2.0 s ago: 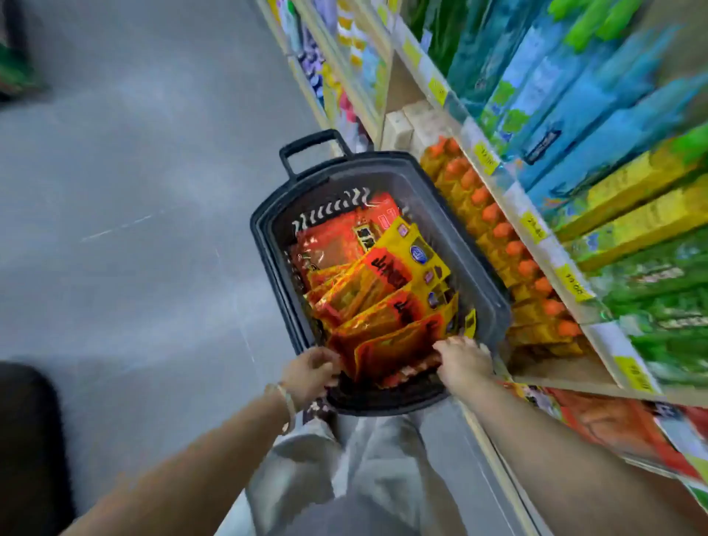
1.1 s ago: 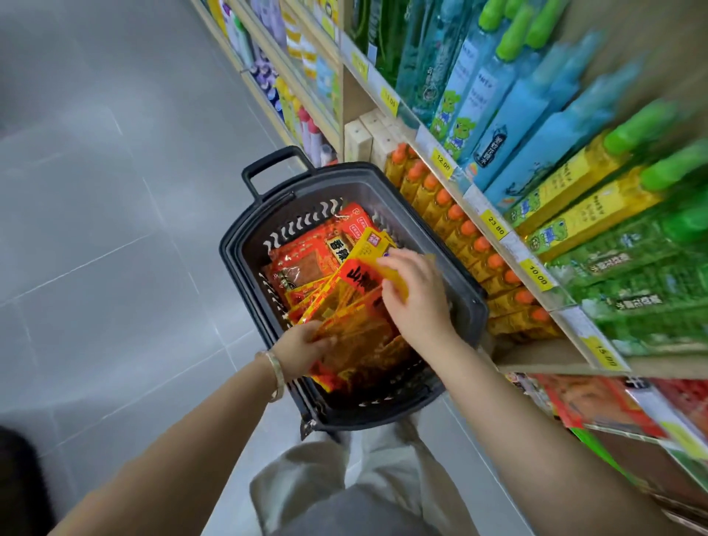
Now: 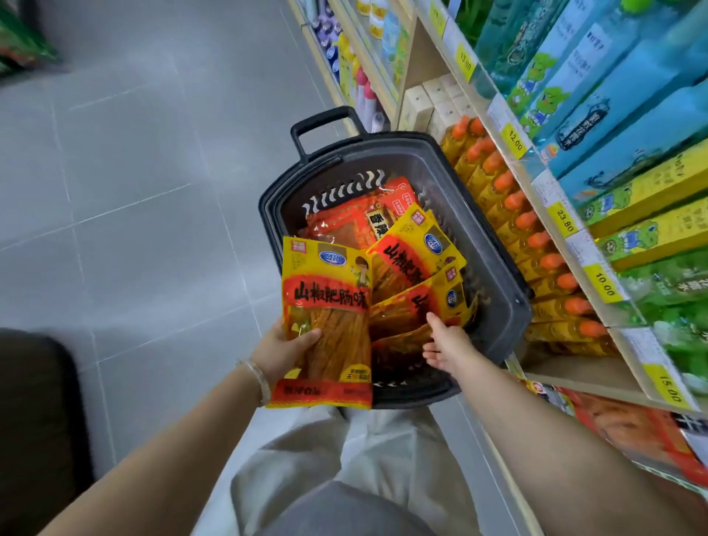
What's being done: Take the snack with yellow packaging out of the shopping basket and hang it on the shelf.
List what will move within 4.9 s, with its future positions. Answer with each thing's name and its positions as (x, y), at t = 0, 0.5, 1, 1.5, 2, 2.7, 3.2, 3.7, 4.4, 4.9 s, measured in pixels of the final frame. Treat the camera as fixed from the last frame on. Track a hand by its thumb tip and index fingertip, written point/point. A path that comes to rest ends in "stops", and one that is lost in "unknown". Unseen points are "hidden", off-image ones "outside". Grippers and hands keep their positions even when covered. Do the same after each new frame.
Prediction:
yellow snack packet: (326, 323) (319, 296) (341, 358) (289, 387) (326, 456) outside hidden hidden hidden hidden
yellow snack packet: (412, 345) (428, 326) (326, 275) (316, 322) (428, 468) outside hidden hidden hidden hidden
left hand: (321, 328)/(318, 317) (309, 305)/(309, 298) (331, 318)/(349, 304) (301, 315)/(315, 310) (393, 441)/(391, 430) outside unknown
right hand: (427, 312)/(426, 334) (429, 323)/(429, 334) (336, 324)/(342, 338) (339, 340)/(351, 319) (456, 459)/(479, 447) unknown

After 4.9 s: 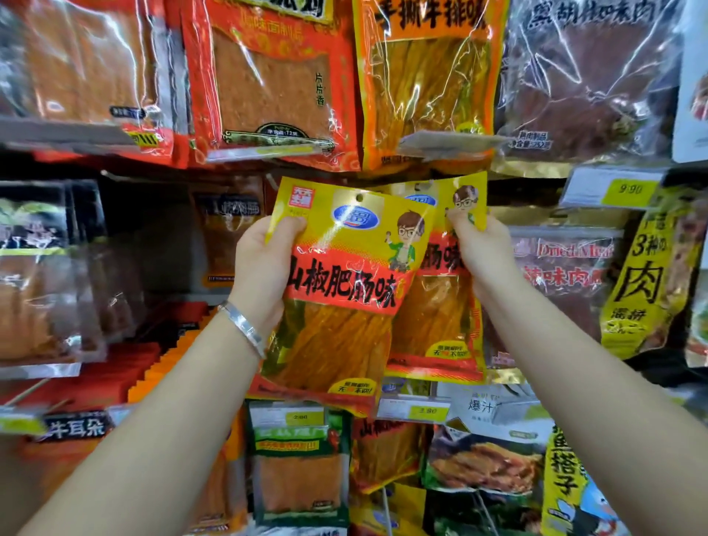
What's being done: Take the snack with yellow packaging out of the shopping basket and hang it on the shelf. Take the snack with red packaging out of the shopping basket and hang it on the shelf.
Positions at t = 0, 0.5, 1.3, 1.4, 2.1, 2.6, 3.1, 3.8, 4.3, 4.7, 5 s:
yellow snack packet: (341, 296) (339, 294) (430, 272) (429, 271) (409, 268) (399, 266) (366, 326) stops
yellow snack packet: (440, 282) (432, 249) hidden hidden hidden hidden hidden hidden hidden hidden hidden
left hand: (304, 221)/(306, 229) (310, 216)/(314, 226) (404, 200)/(403, 130) (405, 199)/(400, 129) (394, 208)/(395, 137) (375, 260)/(391, 232) outside unknown
right hand: (450, 204)/(437, 223) (448, 219)/(444, 218) (461, 184)/(474, 190) (460, 187)/(472, 194) (428, 237)/(455, 231) (413, 283)/(434, 268) outside unknown

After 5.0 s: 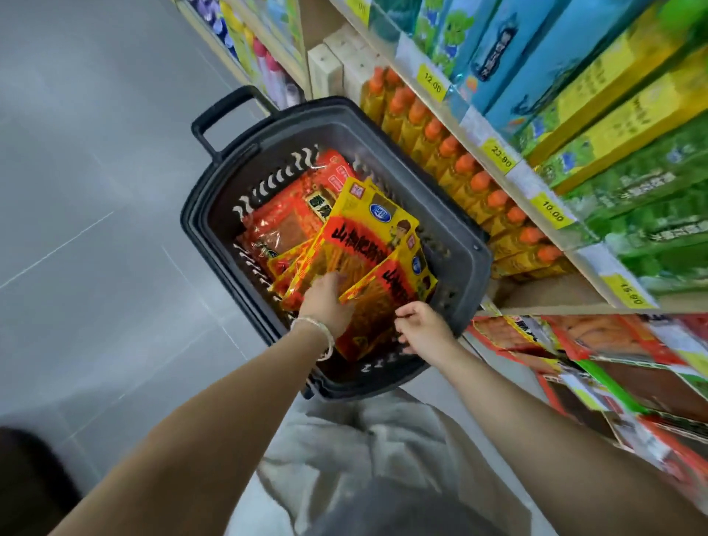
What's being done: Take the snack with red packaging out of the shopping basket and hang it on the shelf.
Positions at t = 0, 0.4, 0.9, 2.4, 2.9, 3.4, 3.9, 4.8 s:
yellow snack packet: (382, 298) (392, 290) (294, 237) (508, 447) outside hidden hidden hidden
yellow snack packet: (348, 241) (348, 241) (348, 241) outside outside hidden hidden hidden
left hand: (351, 299)/(341, 273) (362, 299)/(354, 291) (261, 247)/(258, 245) (498, 411)/(529, 414) outside unknown
right hand: (395, 319)/(393, 313) (409, 301)/(409, 295) (380, 287)/(389, 290) outside outside unknown

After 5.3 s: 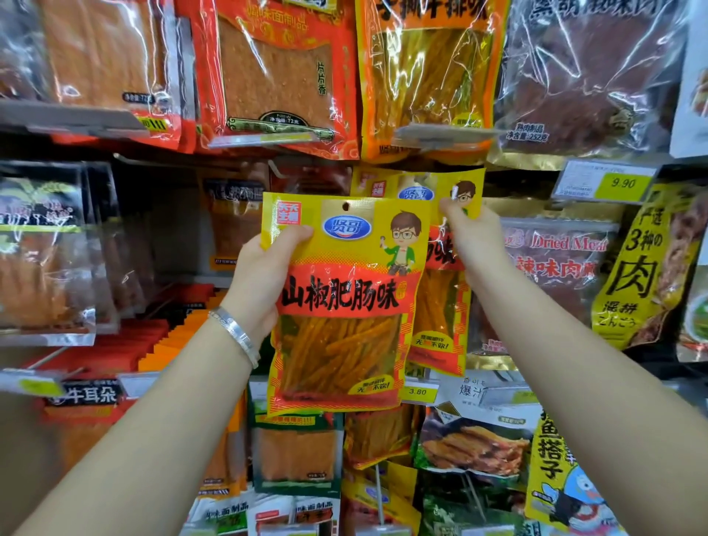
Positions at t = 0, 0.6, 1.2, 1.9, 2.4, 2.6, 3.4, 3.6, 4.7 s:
yellow snack packet: (341, 303) (381, 292) (433, 266) (409, 258) (396, 241) (394, 240) hidden hidden hidden
left hand: (313, 228)/(309, 230) (351, 212)/(347, 214) (395, 187)/(393, 133) (365, 293)/(364, 266) (366, 288)/(363, 249) (366, 286)/(361, 249) outside unknown
right hand: (442, 197)/(434, 209) (432, 191)/(431, 204) (457, 177)/(464, 186) (420, 290)/(431, 252) (409, 274)/(411, 233) (406, 267)/(406, 233) outside outside outside

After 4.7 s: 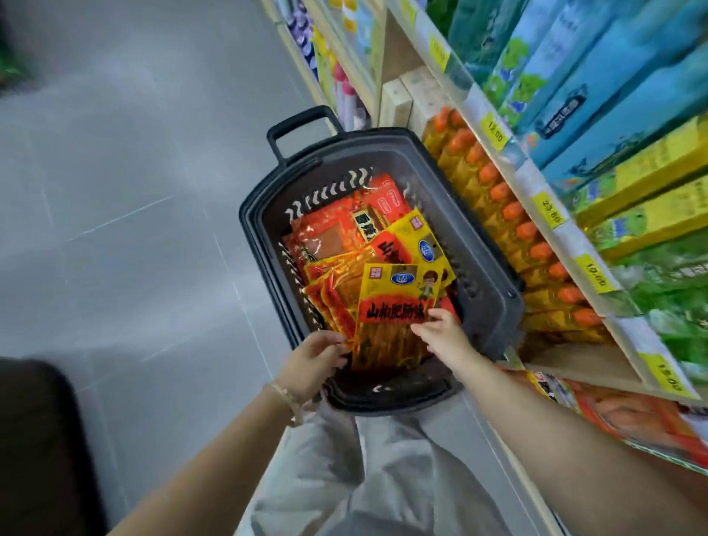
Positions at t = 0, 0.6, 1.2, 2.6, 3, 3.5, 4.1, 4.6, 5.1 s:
yellow snack packet: (395, 315) (383, 309) (343, 269) (395, 296) outside outside hidden hidden hidden
yellow snack packet: (396, 250) (396, 250) (396, 250) (541, 437) outside hidden hidden hidden hidden
left hand: (339, 346)/(345, 342) (330, 302)/(336, 293) (325, 244)/(319, 244) (386, 283)/(392, 285) outside unknown
right hand: (410, 323)/(424, 312) (398, 304)/(410, 303) (396, 260)/(393, 271) (543, 438)/(567, 430) outside unknown

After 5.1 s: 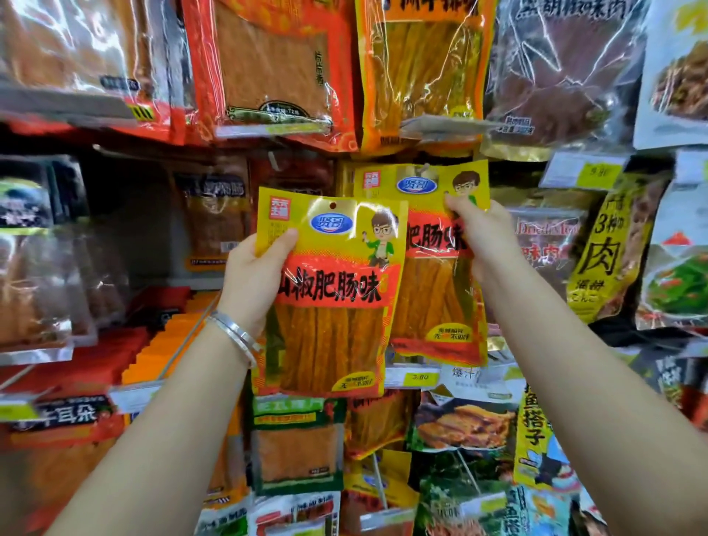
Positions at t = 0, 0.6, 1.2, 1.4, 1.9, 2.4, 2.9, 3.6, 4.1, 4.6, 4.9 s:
yellow snack packet: (329, 294) (352, 277) (426, 252) (432, 254) (419, 249) (390, 243) (385, 305) hidden hidden hidden hidden
left hand: (294, 227)/(302, 232) (320, 206)/(328, 206) (377, 178)/(386, 131) (392, 180)/(398, 123) (391, 188)/(398, 123) (376, 244)/(387, 202) outside unknown
right hand: (442, 198)/(443, 199) (441, 187)/(439, 192) (471, 164)/(474, 177) (463, 167)/(466, 183) (429, 198)/(446, 181) (415, 251)/(451, 210) outside outside outside outside outside

